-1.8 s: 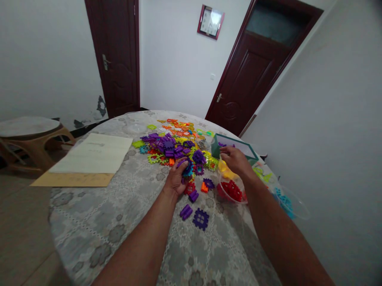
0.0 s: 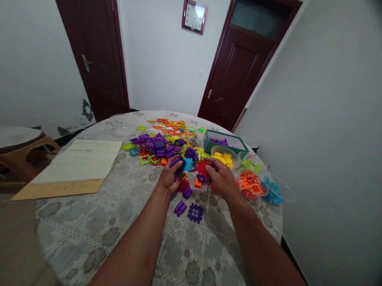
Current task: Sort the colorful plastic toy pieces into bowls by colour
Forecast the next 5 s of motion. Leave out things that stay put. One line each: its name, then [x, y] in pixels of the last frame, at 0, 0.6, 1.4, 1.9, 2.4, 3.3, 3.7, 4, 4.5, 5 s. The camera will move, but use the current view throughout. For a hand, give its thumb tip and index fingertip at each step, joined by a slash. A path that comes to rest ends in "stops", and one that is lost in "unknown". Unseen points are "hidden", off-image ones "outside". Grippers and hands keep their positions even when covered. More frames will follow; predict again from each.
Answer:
light blue toothed piece: [189, 164] [193, 168] [272, 173] hidden hidden hidden hidden hidden hidden hidden
dark purple toothed piece: [180, 167] [184, 169] [184, 166] [188, 165] [190, 166] hidden hidden hidden hidden hidden
small purple piece: hidden hidden hidden hidden hidden [182, 177] [184, 178] [189, 173] [213, 157] hidden
purple ridged block: [175, 161] [179, 163] [181, 160] [182, 161] [183, 163] [181, 163] [181, 163] [182, 162] [181, 162] [184, 163]
left hand: [183, 163]/[179, 157] [188, 164]/[183, 158] [184, 168]/[182, 156] [187, 166]/[183, 156] [191, 168]/[186, 158] [189, 168]/[184, 157] [191, 168]/[185, 156] [189, 167]/[184, 156] [187, 168]/[183, 156] [190, 172]/[186, 156]
right hand: [206, 167]/[204, 160] [207, 174]/[201, 167] [280, 177]/[277, 166] [288, 193]/[277, 184] [208, 171]/[205, 162] [220, 144]/[218, 137] [184, 183]/[186, 164] [193, 175]/[190, 171] [222, 157]/[217, 155] [214, 153]/[211, 152]

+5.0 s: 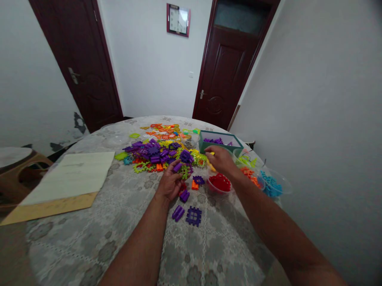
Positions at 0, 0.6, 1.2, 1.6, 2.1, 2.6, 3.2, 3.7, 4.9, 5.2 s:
lime green openwork piece: [185, 171] [196, 165] hidden hidden hidden hidden hidden hidden hidden hidden
purple ridged block: [177, 167] [178, 165] [182, 166] [186, 166] [189, 169] [205, 142] hidden hidden hidden hidden
purple ridged block: [178, 213] [178, 213] [178, 213] [178, 213] [178, 213] [178, 213] [179, 204] [175, 197] [177, 197] [180, 194]
purple ridged block: [184, 195] [184, 195] [184, 195] [184, 195] [184, 195] [184, 195] [184, 196] [174, 192] hidden hidden
left hand: [184, 176]/[179, 160] [178, 170]/[178, 157] [183, 170]/[180, 161] [185, 169]/[185, 166] [185, 169]/[184, 171] [152, 162]/[154, 166] [152, 162]/[156, 165] unknown
right hand: [207, 154]/[204, 153] [204, 164]/[200, 162] [251, 154]/[251, 150] [197, 172]/[191, 161] [193, 173]/[190, 165] [210, 147]/[208, 142] [178, 209]/[186, 184] [175, 200]/[174, 189] [177, 202]/[177, 190] [181, 199]/[179, 189]

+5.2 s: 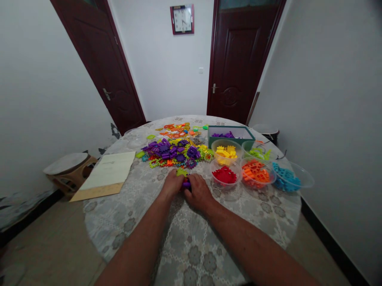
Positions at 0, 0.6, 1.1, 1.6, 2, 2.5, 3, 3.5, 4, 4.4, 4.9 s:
dark purple square lattice piece: [186, 200] [186, 200] [186, 200] [186, 190] [190, 191] [190, 191] [190, 191] [186, 192] [191, 197] [203, 162] hidden
purple ridged block: [187, 185] [191, 181] [195, 180] [193, 180] [189, 170] [194, 168] [222, 130] hidden hidden hidden hidden
orange ridged block: hidden hidden [199, 185] [195, 181] [191, 179] [187, 175] [182, 171] [182, 171] [184, 170] [185, 172] [186, 172]
lime green toothed piece: [182, 172] [184, 170] [171, 168] [171, 166] [180, 170] [178, 167] [171, 164] [171, 165] [172, 164] stops
left hand: [184, 178]/[180, 175] [192, 171]/[188, 172] [179, 168]/[174, 169] [178, 164]/[175, 166] [181, 164]/[183, 167] [184, 168]/[181, 167] [179, 166]/[176, 166] [179, 165]/[175, 165] [180, 166]/[176, 165] [182, 166]/[178, 166] [183, 166]/[180, 165]
right hand: [188, 190]/[185, 180] [191, 181]/[189, 176] [200, 180]/[194, 169] [196, 183]/[191, 176] [191, 176]/[188, 167] [195, 173]/[192, 164] [221, 134]/[222, 128] [188, 195]/[185, 190] [193, 202]/[189, 194] [204, 158]/[205, 157] [192, 167]/[189, 163]

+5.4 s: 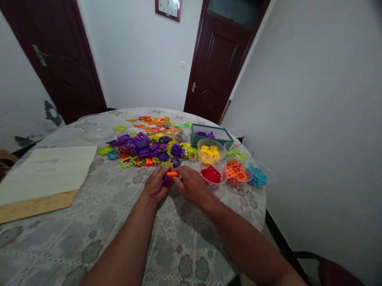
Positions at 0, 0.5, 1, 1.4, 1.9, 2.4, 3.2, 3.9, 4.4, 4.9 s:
purple ridged block: [165, 180] [164, 179] [168, 183] [172, 186] [171, 189] stops
orange ridged block: [173, 174] [236, 159] hidden hidden hidden hidden hidden hidden hidden hidden
dark purple gear piece: hidden [176, 171] [181, 175] [182, 175] [184, 177] [186, 178] stops
red square toothed piece: hidden [171, 177] [175, 180] [178, 184] [179, 184] [177, 182] stops
lime green toothed piece: [167, 166] [170, 167] [175, 169] [179, 172] [183, 171] [235, 149] hidden hidden hidden hidden
orange toothed piece: hidden hidden hidden hidden hidden [180, 177] [198, 168] [214, 160] hidden hidden
left hand: [171, 168]/[167, 167] [167, 171]/[168, 166] [173, 171]/[174, 166] [182, 176]/[183, 166] [182, 180]/[184, 167] [180, 180]/[182, 165] [181, 183]/[184, 164] [181, 183]/[185, 168] [181, 181]/[183, 166] [181, 181]/[184, 165]
right hand: [175, 178]/[172, 172] [236, 162]/[234, 157] [207, 166]/[204, 161] [184, 169]/[183, 170] [190, 167]/[187, 167] [242, 147]/[240, 145] [184, 177]/[180, 174] [221, 156]/[217, 156] [238, 161]/[233, 159] [192, 181]/[189, 175]

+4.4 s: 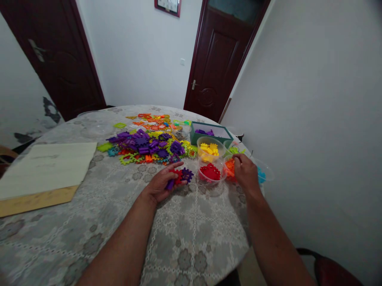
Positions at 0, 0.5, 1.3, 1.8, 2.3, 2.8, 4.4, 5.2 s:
purple ridged block: [170, 184] [170, 186] [166, 182] [166, 176] [181, 183] [216, 131] hidden hidden
dark purple gear piece: [186, 175] [187, 176] [212, 126] hidden hidden hidden hidden hidden
red square toothed piece: [178, 177] [178, 177] [174, 174] [171, 166] [171, 168] [171, 167] [177, 168] [180, 167]
left hand: [180, 177]/[182, 163] [180, 177]/[183, 162] [176, 174]/[177, 162] [171, 168]/[172, 156] [174, 169]/[171, 160] [174, 173]/[174, 162] [178, 170]/[176, 162] [179, 167]/[176, 163]
right hand: [236, 158]/[231, 157] [190, 178]/[188, 171] [220, 133]/[219, 126] [166, 183]/[165, 178] [184, 187]/[177, 186] [215, 136]/[213, 131] [229, 148]/[231, 145] [222, 132]/[218, 131]

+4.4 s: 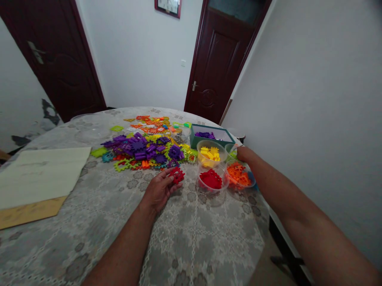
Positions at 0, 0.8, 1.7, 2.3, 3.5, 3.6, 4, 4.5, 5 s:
red square toothed piece: [176, 176] [179, 175] [207, 177] hidden hidden hidden hidden hidden hidden
bunch of green, yellow and purple pieces: [181, 153] [181, 153] [181, 153] [181, 153] [185, 155] [185, 156] [181, 167] [173, 185] [176, 187]
left hand: [176, 178]/[175, 169] [178, 175]/[175, 170] [179, 181]/[178, 179] [177, 168]/[181, 164] [197, 158]/[193, 154] [196, 159]/[193, 154] [191, 169]/[187, 164] [184, 192]/[178, 183] [192, 166]/[192, 156]
right hand: [231, 152]/[233, 149] [224, 136]/[220, 135] [213, 176]/[210, 169] [193, 211]/[184, 209] [163, 238]/[162, 233] [163, 237]/[163, 233] [170, 233]/[168, 232] [174, 233]/[165, 229] [174, 231]/[167, 228]

